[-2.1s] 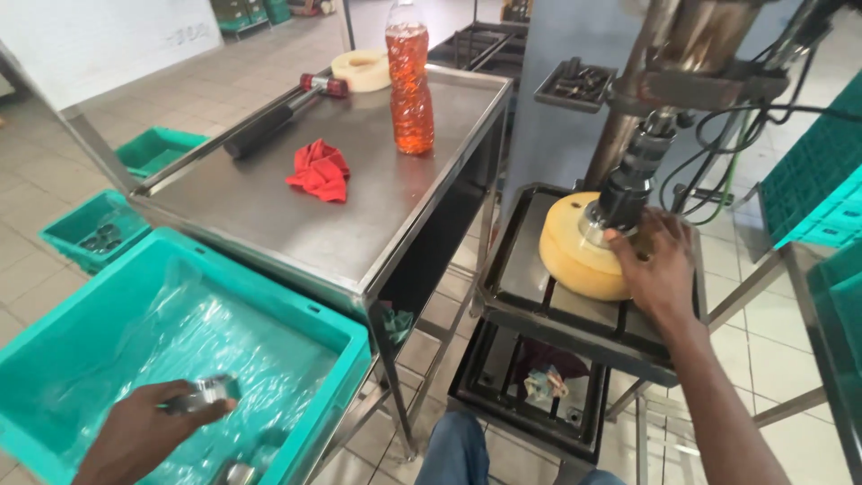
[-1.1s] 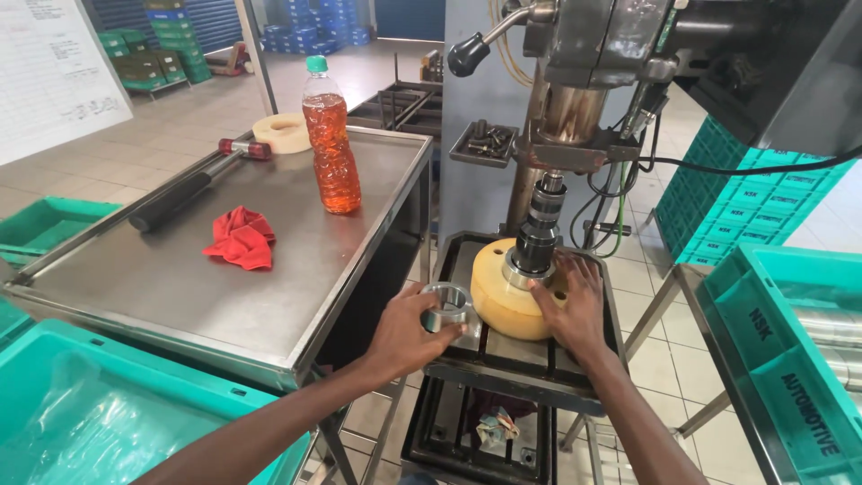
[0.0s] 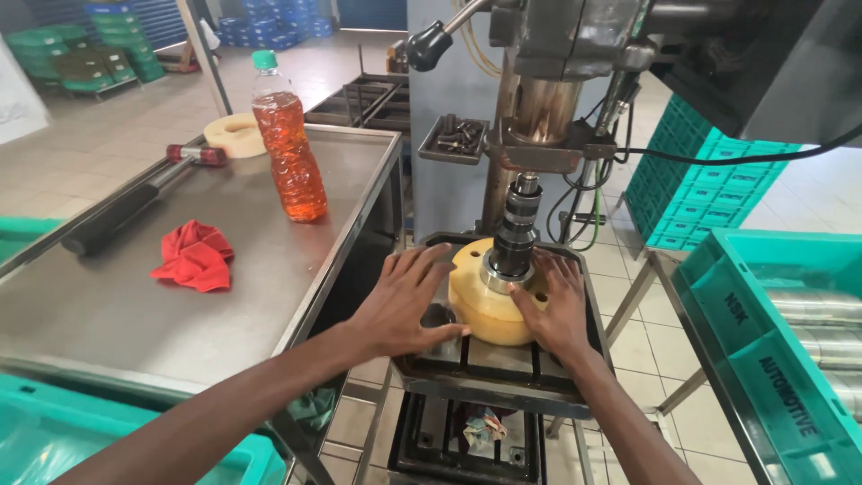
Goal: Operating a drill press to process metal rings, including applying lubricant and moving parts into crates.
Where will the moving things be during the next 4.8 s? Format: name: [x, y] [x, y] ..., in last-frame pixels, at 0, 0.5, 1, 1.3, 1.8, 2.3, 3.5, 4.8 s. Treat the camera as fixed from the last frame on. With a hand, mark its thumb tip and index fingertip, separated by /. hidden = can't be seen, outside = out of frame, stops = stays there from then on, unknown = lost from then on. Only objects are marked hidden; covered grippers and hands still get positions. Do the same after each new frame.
left hand: [465, 334]/[447, 264] [488, 298]/[486, 259] [489, 297]/[485, 255] [488, 302]/[484, 262] [488, 307]/[491, 250] [491, 309]/[497, 244] [490, 305]/[493, 248] [481, 294]/[493, 254]
right hand: [513, 287]/[534, 252] [514, 285]/[534, 254] [509, 284]/[529, 251] [510, 284]/[530, 252] [518, 285]/[548, 243] [519, 291]/[541, 254] stops

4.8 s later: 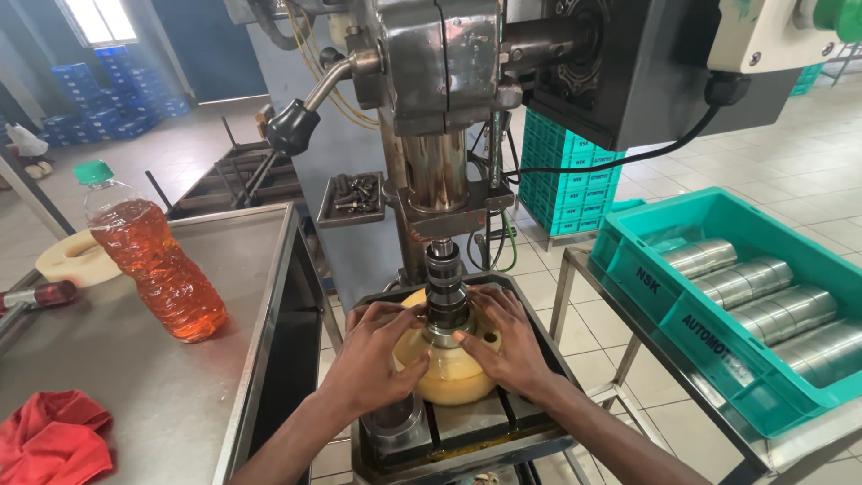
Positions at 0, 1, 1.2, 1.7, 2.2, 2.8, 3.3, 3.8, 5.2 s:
shiny steel ring: [448, 330] [448, 330] [448, 330] [448, 330] [446, 328] [449, 326] [470, 327] [481, 341] [473, 322]
left hand: [424, 361]/[424, 313] [412, 355]/[420, 322] [410, 354]/[421, 324] [412, 350]/[422, 306] [414, 344]/[420, 311] [369, 317]/[376, 292] [358, 315]/[362, 292] [358, 313]/[358, 284] [398, 325]/[395, 318]
right hand: [457, 337]/[468, 293] [455, 336]/[469, 292] [452, 337]/[468, 292] [453, 334]/[467, 292] [452, 336]/[468, 295] [434, 350]/[450, 306] [459, 358]/[472, 299] [496, 382]/[479, 339] [492, 347]/[488, 321]

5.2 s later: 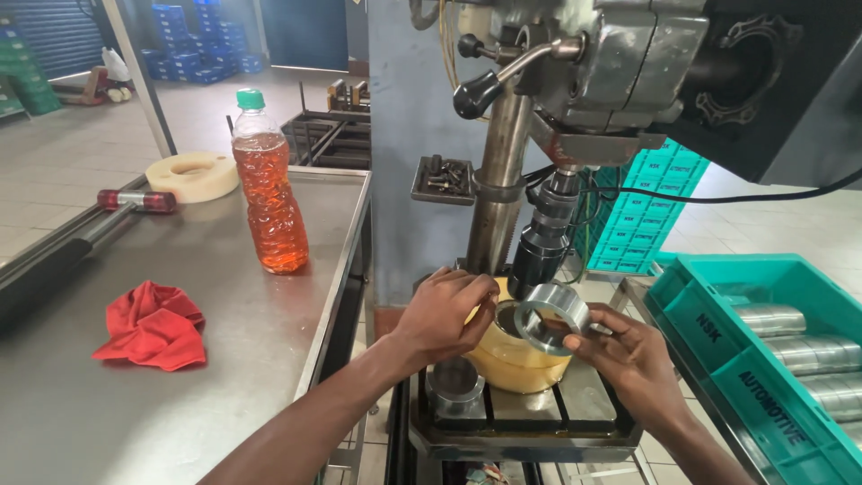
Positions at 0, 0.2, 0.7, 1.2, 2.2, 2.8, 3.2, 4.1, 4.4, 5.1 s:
shiny steel ring: [552, 319] [555, 316] [548, 328] [546, 329] [553, 327] [547, 333] [539, 343] [529, 339] [529, 334] [519, 337]
left hand: [492, 301]/[489, 294] [494, 310]/[493, 297] [523, 346]/[519, 306] [529, 352]/[526, 300] [537, 362]/[524, 311] [554, 385]/[524, 324] [539, 346]/[532, 305] [537, 340]/[540, 330] [537, 342]/[539, 328] [525, 334]/[522, 311]
right hand: [571, 345]/[567, 322] [576, 343]/[571, 315] [573, 353]/[559, 315] [571, 349]/[560, 311] [578, 341]/[570, 299] [568, 331]/[561, 290] [564, 334]/[551, 298] [562, 390]/[543, 347] [541, 408]/[527, 355] [528, 419]/[516, 352]

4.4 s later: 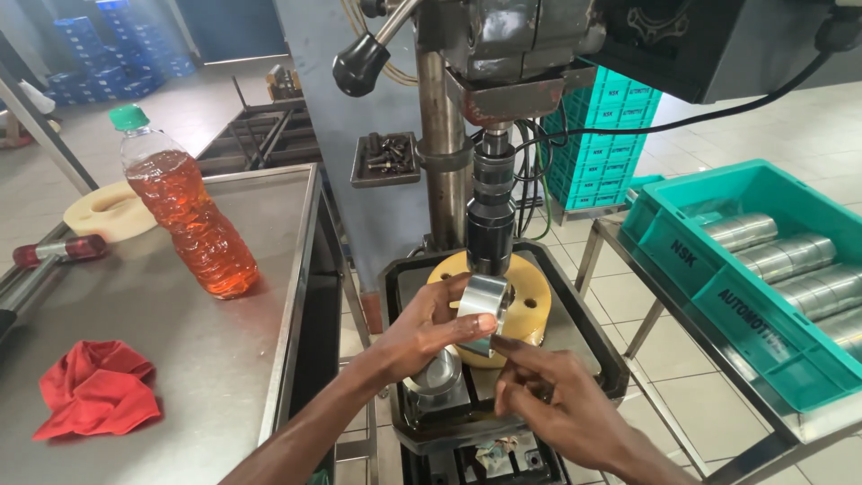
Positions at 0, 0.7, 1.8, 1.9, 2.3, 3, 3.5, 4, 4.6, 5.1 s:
shiny steel ring: [483, 314] [476, 317] [479, 322] [477, 317] [493, 309] [647, 292] [815, 199] [769, 220] [757, 223] hidden
left hand: [487, 325]/[495, 302] [475, 317]/[477, 286] [490, 360]/[481, 280] [483, 352]/[471, 281] [481, 339]/[491, 306] [444, 305]/[413, 248] [405, 279]/[371, 229] [309, 306]/[310, 284] [392, 277]/[373, 248] [415, 284]/[388, 289]
right hand: [511, 385]/[489, 332] [499, 400]/[479, 331] [489, 336]/[493, 319] [488, 337]/[493, 315] [508, 329]/[498, 295] [670, 297]/[652, 288] [809, 196]/[825, 197] [764, 216]/[775, 216] [770, 233]/[764, 216] [734, 364]/[735, 346]

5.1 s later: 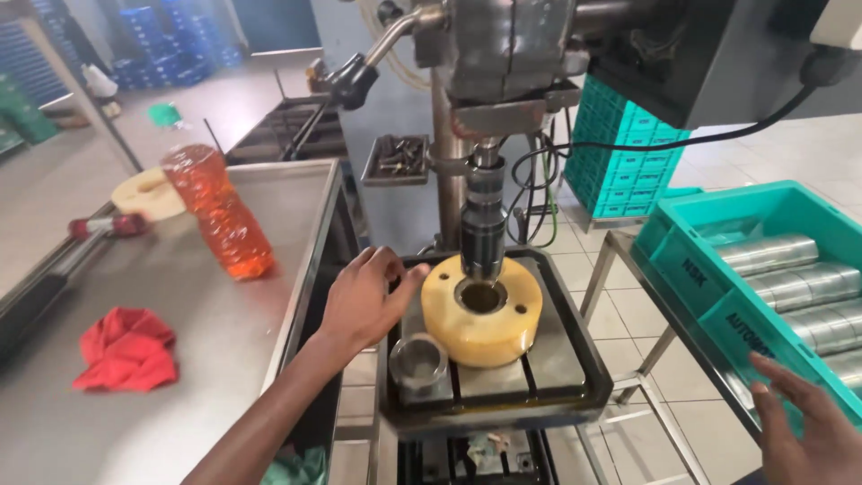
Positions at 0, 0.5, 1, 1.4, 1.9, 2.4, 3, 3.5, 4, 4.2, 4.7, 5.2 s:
shiny steel ring: [419, 365] [434, 363] [420, 329] [489, 300] [487, 288] [491, 293] [492, 294] [490, 291] [485, 287] [486, 291] stops
left hand: [423, 274]/[399, 277] [463, 395]/[410, 354] [445, 357]/[406, 333] [506, 318]/[481, 295] [514, 317]/[477, 276] [518, 318]/[480, 273] [516, 318]/[479, 264] [511, 315]/[469, 268] [504, 309]/[462, 265] [506, 318]/[464, 266] [457, 327]/[403, 217] [413, 324]/[372, 215]
right hand: [752, 390]/[756, 371] [764, 424]/[760, 415] [753, 435]/[742, 418] [735, 453]/[728, 436] [708, 445]/[703, 424] [802, 350]/outside [833, 125]/outside [681, 260]/[722, 200] [535, 310]/[534, 265] [538, 290]/[535, 258] [527, 293]/[541, 263] [534, 293]/[537, 270]

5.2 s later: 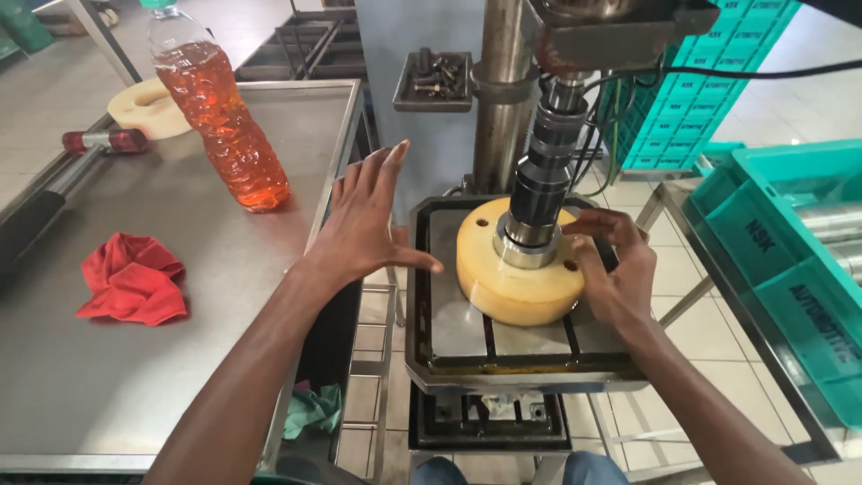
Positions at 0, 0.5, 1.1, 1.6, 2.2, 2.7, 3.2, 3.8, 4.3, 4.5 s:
left hand: [438, 273]/[396, 145] [406, 204]/[402, 197] [402, 208]/[399, 208] [405, 212]/[399, 217] stops
right hand: [576, 245]/[581, 220] [588, 253]/[566, 241] [585, 255]/[564, 245] [583, 255]/[567, 246] [584, 252]/[569, 240] [586, 251]/[566, 234] [585, 250]/[567, 234] [587, 253]/[566, 228] [562, 259]/[564, 225] [556, 257]/[561, 225]

